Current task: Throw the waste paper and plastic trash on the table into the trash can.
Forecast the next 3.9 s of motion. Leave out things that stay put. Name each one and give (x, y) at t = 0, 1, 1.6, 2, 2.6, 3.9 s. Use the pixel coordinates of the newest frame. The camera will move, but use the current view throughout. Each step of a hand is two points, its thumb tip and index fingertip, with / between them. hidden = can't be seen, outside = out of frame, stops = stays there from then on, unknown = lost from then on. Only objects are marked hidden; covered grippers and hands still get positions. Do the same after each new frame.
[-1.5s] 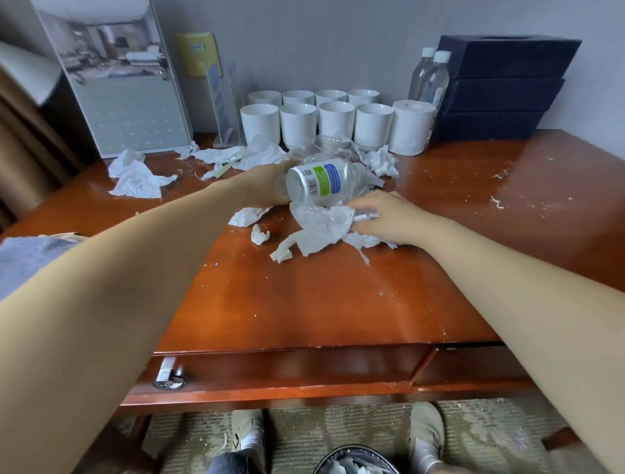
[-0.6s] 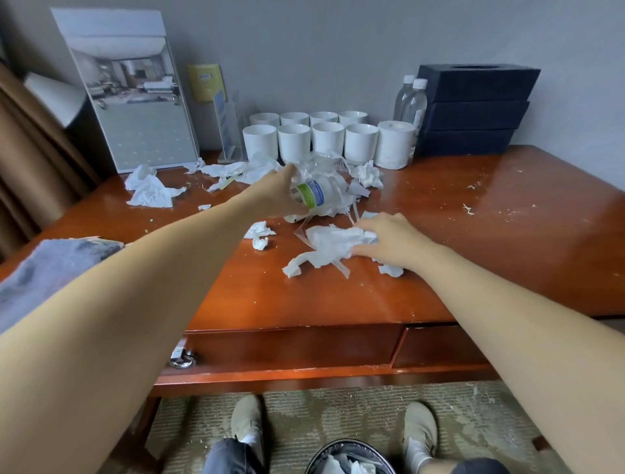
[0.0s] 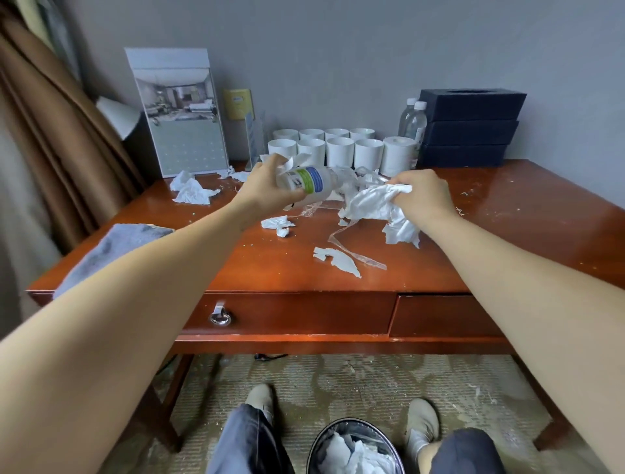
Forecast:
plastic bottle with green and blue label: (312, 182) (290, 217) (307, 182) (314, 185) (335, 184) (352, 184)
bunch of white tissue and clear plastic wrap: (381, 205) (400, 214) (354, 211) (350, 211) (397, 134) (492, 65)
left hand: (305, 190)/(286, 157) (282, 230)/(258, 203) (305, 191)/(289, 165) (317, 195)/(301, 170) (335, 198)/(317, 169) (351, 194)/(332, 167)
right hand: (403, 195)/(386, 184) (424, 195)/(410, 181) (347, 207)/(365, 207) (364, 213)/(361, 219) (390, 126)/(399, 133) (481, 38)/(492, 33)

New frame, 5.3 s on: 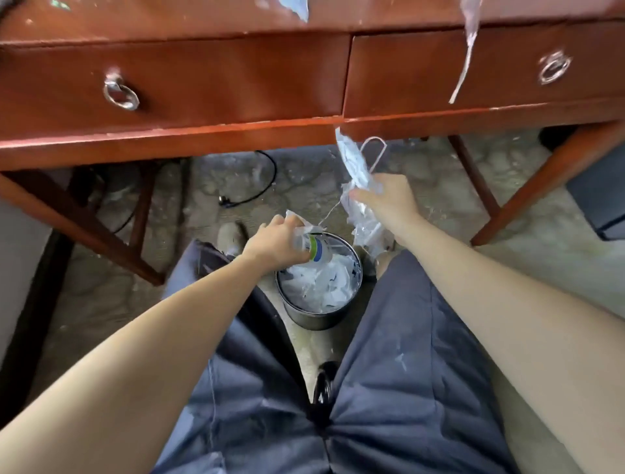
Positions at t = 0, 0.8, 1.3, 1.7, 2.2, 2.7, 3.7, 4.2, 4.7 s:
plastic bottle with green and blue label: (313, 249) hidden hidden (292, 266) stops
bunch of white tissue and clear plastic wrap: (361, 200) (322, 256) (318, 265) (318, 267) (324, 265) (328, 270) stops
torn strip of white tissue: (295, 8) (295, 8) (295, 8) (295, 8) (295, 8) (295, 8) outside outside outside
left hand: (310, 254)/(298, 224) (310, 274)/(309, 257) (307, 281)/(309, 262) (297, 301)/(306, 283) (299, 272)/(309, 253) (258, 182)/(269, 148) outside outside outside
right hand: (352, 195)/(354, 190) (314, 271)/(326, 256) (343, 214)/(324, 224) (328, 268)/(322, 269) (326, 287)/(327, 275) (315, 198)/(311, 193) outside outside outside

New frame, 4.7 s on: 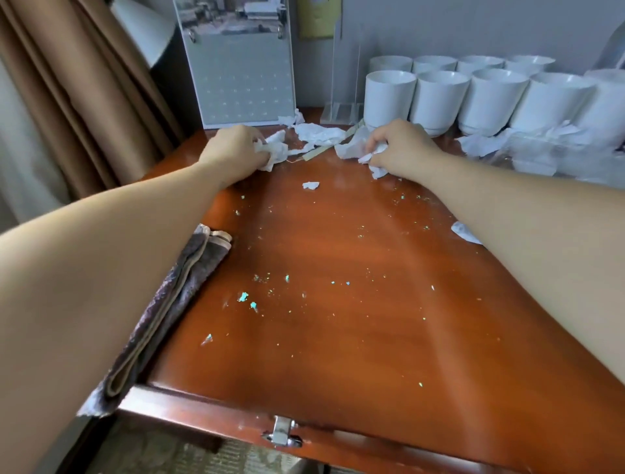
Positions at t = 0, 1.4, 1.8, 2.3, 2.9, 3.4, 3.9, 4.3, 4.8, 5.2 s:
large crumpled white tissue: (272, 151) (483, 410) outside outside outside outside outside outside outside hidden
ragged white tissue sheet: (355, 146) outside outside outside outside outside outside outside outside hidden
clear plastic tray: (561, 161) (561, 161) (561, 161) (561, 161) (561, 161) (561, 161) (561, 161) (561, 161) (561, 161) (576, 184)
left hand: (265, 152)/(262, 147) outside outside outside outside outside outside outside outside (620, 218)/(615, 128)
right hand: (372, 158)/(363, 153) outside outside outside outside outside outside outside outside outside

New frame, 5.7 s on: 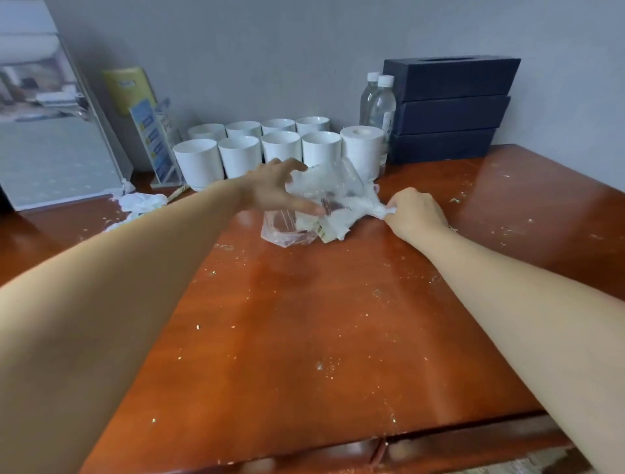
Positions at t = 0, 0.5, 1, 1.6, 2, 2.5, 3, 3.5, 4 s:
clear plastic tray: (312, 195) (245, 202) (221, 213) outside outside outside outside outside outside
bunch of crumpled paper scraps: (352, 210) (298, 217) (332, 204) (447, 358) outside outside outside outside outside
left hand: (328, 215)/(306, 170) (265, 196)/(224, 180) (240, 206)/(190, 182) outside/(102, 360) outside outside outside outside outside
right hand: (390, 211)/(392, 206) (284, 237)/(299, 207) (331, 194)/(329, 189) (440, 371)/(422, 355) outside outside outside outside outside

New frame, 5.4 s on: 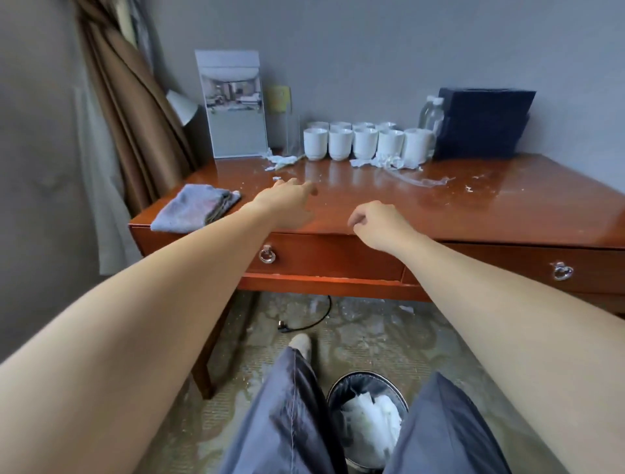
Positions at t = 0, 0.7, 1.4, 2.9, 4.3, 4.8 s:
tissue scraps with a wooden stick: (282, 160) (282, 160) (287, 171) (352, 174) (381, 164) (370, 179)
crumpled tissue with clear plastic strip: (386, 164) (386, 164) (386, 164) (404, 150) (412, 164) (442, 178)
left hand: (311, 211)/(314, 189) (259, 160)/(261, 147) (293, 163)/(290, 169) (346, 162)/(346, 162) (381, 158)/(379, 160) (369, 170)/(367, 172)
right hand: (359, 223)/(346, 227) (273, 179)/(283, 152) (291, 173)/(297, 155) (413, 142)/(408, 140) (421, 170)/(423, 171) (432, 179)/(446, 173)

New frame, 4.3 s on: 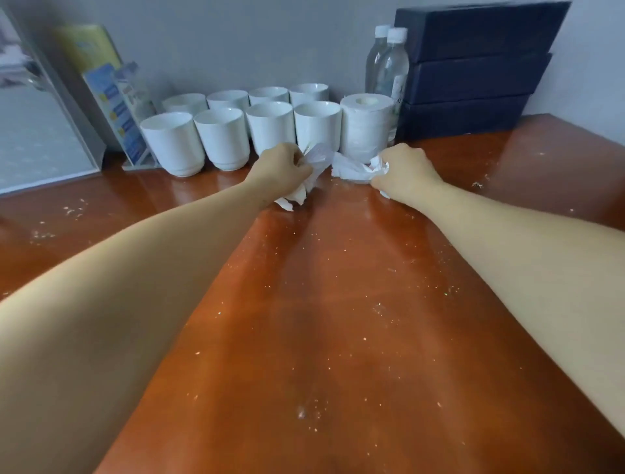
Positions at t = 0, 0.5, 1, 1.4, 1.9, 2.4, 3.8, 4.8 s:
tissue scraps with a wooden stick: (305, 178) (229, 334) outside outside outside outside outside hidden
crumpled tissue with clear plastic strip: (363, 169) (477, 356) hidden outside outside outside outside hidden
left hand: (304, 164)/(300, 167) (232, 285)/(233, 284) outside outside outside outside outside unknown
right hand: (381, 181)/(384, 186) (427, 313)/(486, 327) outside outside outside outside outside unknown

